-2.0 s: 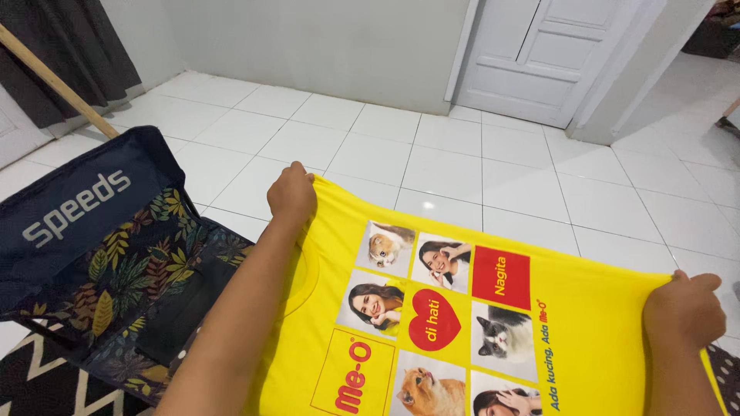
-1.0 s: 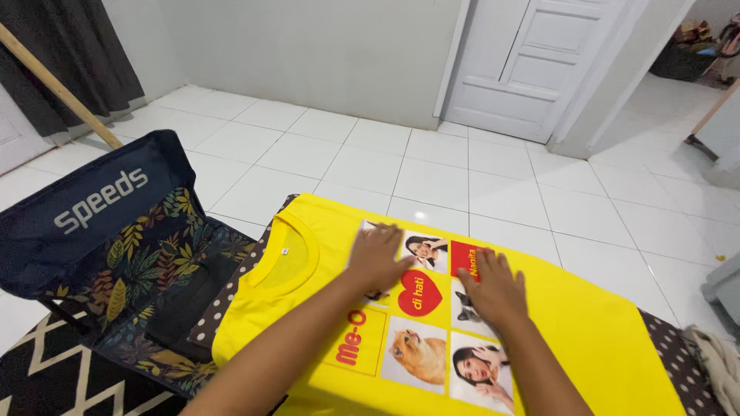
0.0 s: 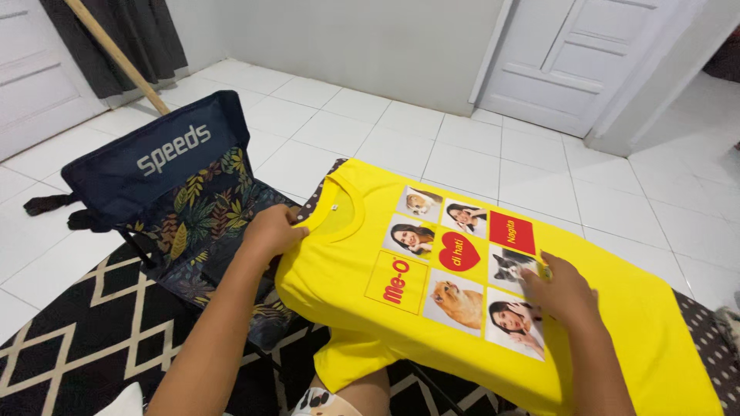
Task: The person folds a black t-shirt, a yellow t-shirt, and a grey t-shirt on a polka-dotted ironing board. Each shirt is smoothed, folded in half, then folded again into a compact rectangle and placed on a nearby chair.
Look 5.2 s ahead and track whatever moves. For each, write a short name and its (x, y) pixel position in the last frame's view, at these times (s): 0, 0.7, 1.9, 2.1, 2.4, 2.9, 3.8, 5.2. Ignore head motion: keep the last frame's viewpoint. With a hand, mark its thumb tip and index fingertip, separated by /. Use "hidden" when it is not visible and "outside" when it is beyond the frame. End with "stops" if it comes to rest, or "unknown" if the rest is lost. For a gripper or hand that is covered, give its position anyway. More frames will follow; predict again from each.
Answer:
yellow printed t-shirt: (480, 277) (470, 270) (460, 279) (466, 274) (472, 283) (470, 276) (470, 269) (479, 262)
left hand: (307, 229)/(294, 221) (323, 201)/(312, 211) (305, 263)/(293, 229) (403, 233)/(404, 211) (391, 194)/(382, 183) (345, 175)/(336, 174) (342, 168)/(345, 164) (337, 134)/(337, 133)
right hand: (522, 274)/(545, 255) (451, 220)/(455, 209) (408, 212)/(406, 202) (429, 215)/(425, 205) (430, 221)/(424, 209) (458, 217)/(459, 216) (475, 224)/(478, 223) (601, 223)/(597, 221)

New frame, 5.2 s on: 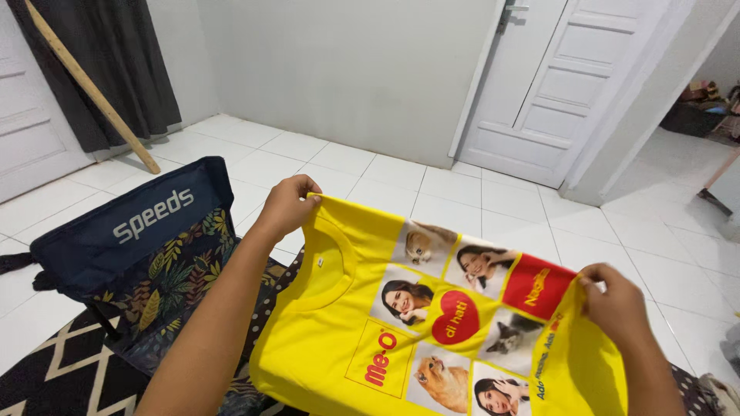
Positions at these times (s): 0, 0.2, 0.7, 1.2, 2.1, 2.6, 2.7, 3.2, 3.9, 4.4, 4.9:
yellow printed t-shirt: (462, 324) (472, 323) (496, 224) (491, 224) (457, 315) (449, 334) (436, 335) (429, 329) (444, 331) (444, 336) (456, 336)
left hand: (320, 197)/(319, 196) (329, 192)/(331, 193) (368, 115)/(369, 111) (359, 132)/(360, 128) (282, 312)/(290, 305) (298, 341)/(306, 336) (381, 375)/(386, 367) outside/(520, 377) (512, 414)/(518, 374) (512, 399)/(500, 354) (506, 398)/(494, 355)
right hand: (581, 281)/(577, 279) (594, 266)/(587, 269) (651, 194)/(653, 195) (626, 231)/(627, 231) outside/(578, 408) outside outside (621, 398)/(625, 382) outside (591, 317)/(610, 331) (657, 341)/(664, 358)

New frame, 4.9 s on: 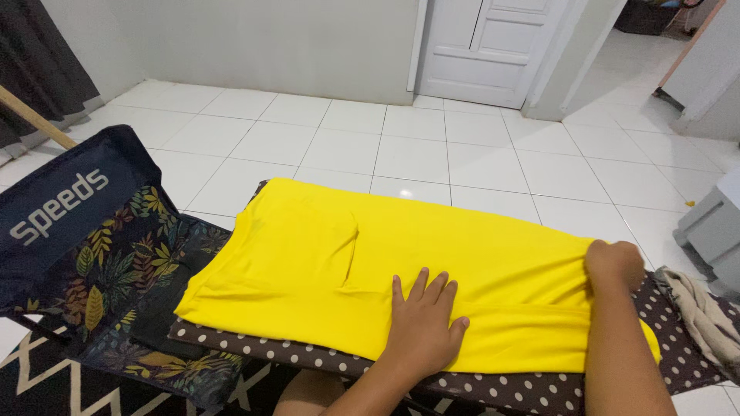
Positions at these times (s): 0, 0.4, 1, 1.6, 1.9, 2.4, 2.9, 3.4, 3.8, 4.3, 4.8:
yellow printed t-shirt: (416, 272) (413, 271) (414, 274) (413, 281) (411, 279) (413, 273) (426, 279) (411, 273) (392, 269) (376, 272) (395, 272)
left hand: (463, 322)/(449, 284) (464, 324)/(450, 285) (464, 326)/(450, 285) (461, 326)/(452, 289) (461, 325)/(451, 288) (463, 329)/(463, 313) (432, 309)/(415, 263) (262, 292)/(236, 255) (223, 299)/(217, 274) (220, 294)/(223, 287) (224, 266)/(222, 259)
right hand: (601, 245)/(608, 259) (615, 302)/(628, 317) (638, 345)/(668, 333) (657, 346)/(658, 337) (651, 339)/(663, 327) (545, 317)/(549, 285) (440, 289)/(443, 256) (332, 245)/(329, 224) (307, 221)/(293, 209) (362, 275)/(359, 263) (406, 253)/(405, 246)

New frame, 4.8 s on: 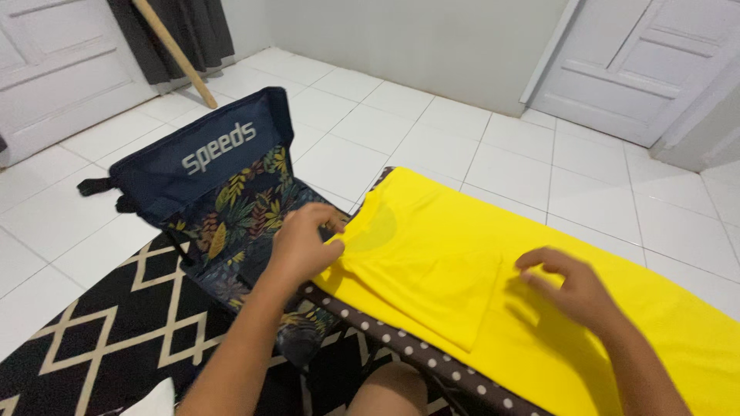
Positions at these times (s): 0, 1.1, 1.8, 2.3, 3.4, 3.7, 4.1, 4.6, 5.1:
yellow printed t-shirt: (515, 295) (491, 291) (533, 308) (540, 314) (543, 320) (525, 318) (528, 321) (524, 320) (523, 318)
left hand: (341, 244)/(339, 236) (402, 164)/(402, 156) (371, 226)/(377, 203) (379, 203)/(382, 190) (445, 262)/(461, 245) (480, 289)/(498, 271) (479, 286)/(488, 274) (478, 288)/(481, 284) (491, 304)/(496, 287)
right hand: (524, 276)/(520, 267) (595, 248)/(593, 251) (649, 358)/(646, 341) (654, 334)/(650, 324) (637, 362)/(629, 338) (690, 357)/(672, 324) outside outside outside

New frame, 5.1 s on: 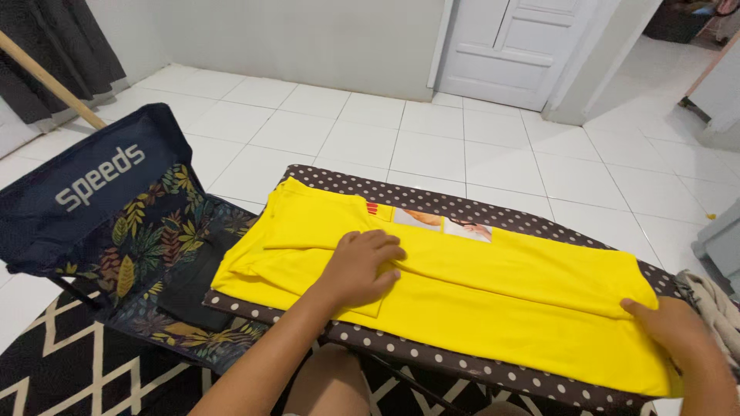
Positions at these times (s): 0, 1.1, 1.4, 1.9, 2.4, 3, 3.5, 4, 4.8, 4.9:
yellow printed t-shirt: (439, 283) (390, 260) (348, 253) (349, 261) (458, 278) (445, 274) (439, 285) stops
left hand: (396, 275)/(400, 259) (358, 229)/(366, 199) (286, 214)/(296, 177) (275, 240)/(283, 205) (382, 280)/(376, 233) (367, 281)/(356, 236) (374, 250)/(367, 215) (370, 249)/(359, 210) (446, 291)/(428, 247) (446, 287)/(429, 246)
right hand: (627, 304)/(642, 316) (481, 192)/(486, 177) (520, 233)/(522, 224) (438, 269)/(448, 243) (564, 300)/(579, 280) (566, 345)/(564, 338) (517, 223)/(514, 218) (510, 229)/(513, 227) (496, 288)/(509, 264) (497, 287)/(509, 264)

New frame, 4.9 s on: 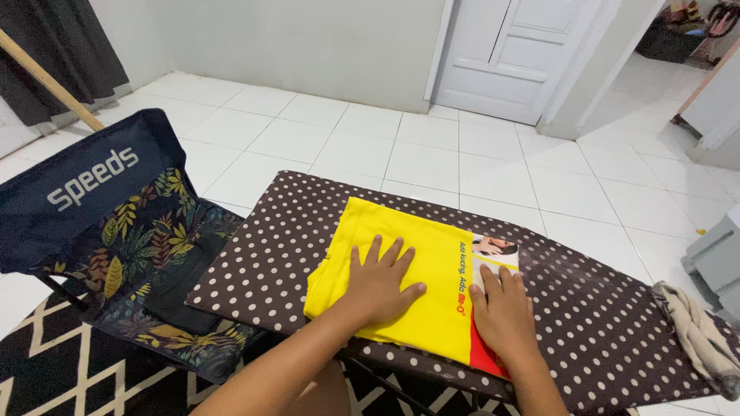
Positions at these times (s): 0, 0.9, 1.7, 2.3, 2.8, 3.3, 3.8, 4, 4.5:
yellow printed t-shirt: (416, 281) (431, 285) (397, 261) (374, 266) (376, 265) (374, 264) (376, 275) (375, 272) (378, 263)
left hand: (423, 286)/(410, 248) (401, 251)/(398, 216) (411, 313)/(430, 249) (346, 249)/(348, 214) (352, 255)/(361, 224) (388, 264)/(376, 230) (387, 272)/(371, 237) (394, 299)/(363, 241) (394, 324)/(364, 247)
right hand: (474, 287)/(486, 266) (498, 280)/(528, 260) (418, 222)/(423, 193) (368, 237)/(380, 216) (405, 263)/(410, 236) (400, 337)/(382, 301) (354, 232)/(347, 214) (355, 225)/(349, 207) (369, 254)/(382, 229)

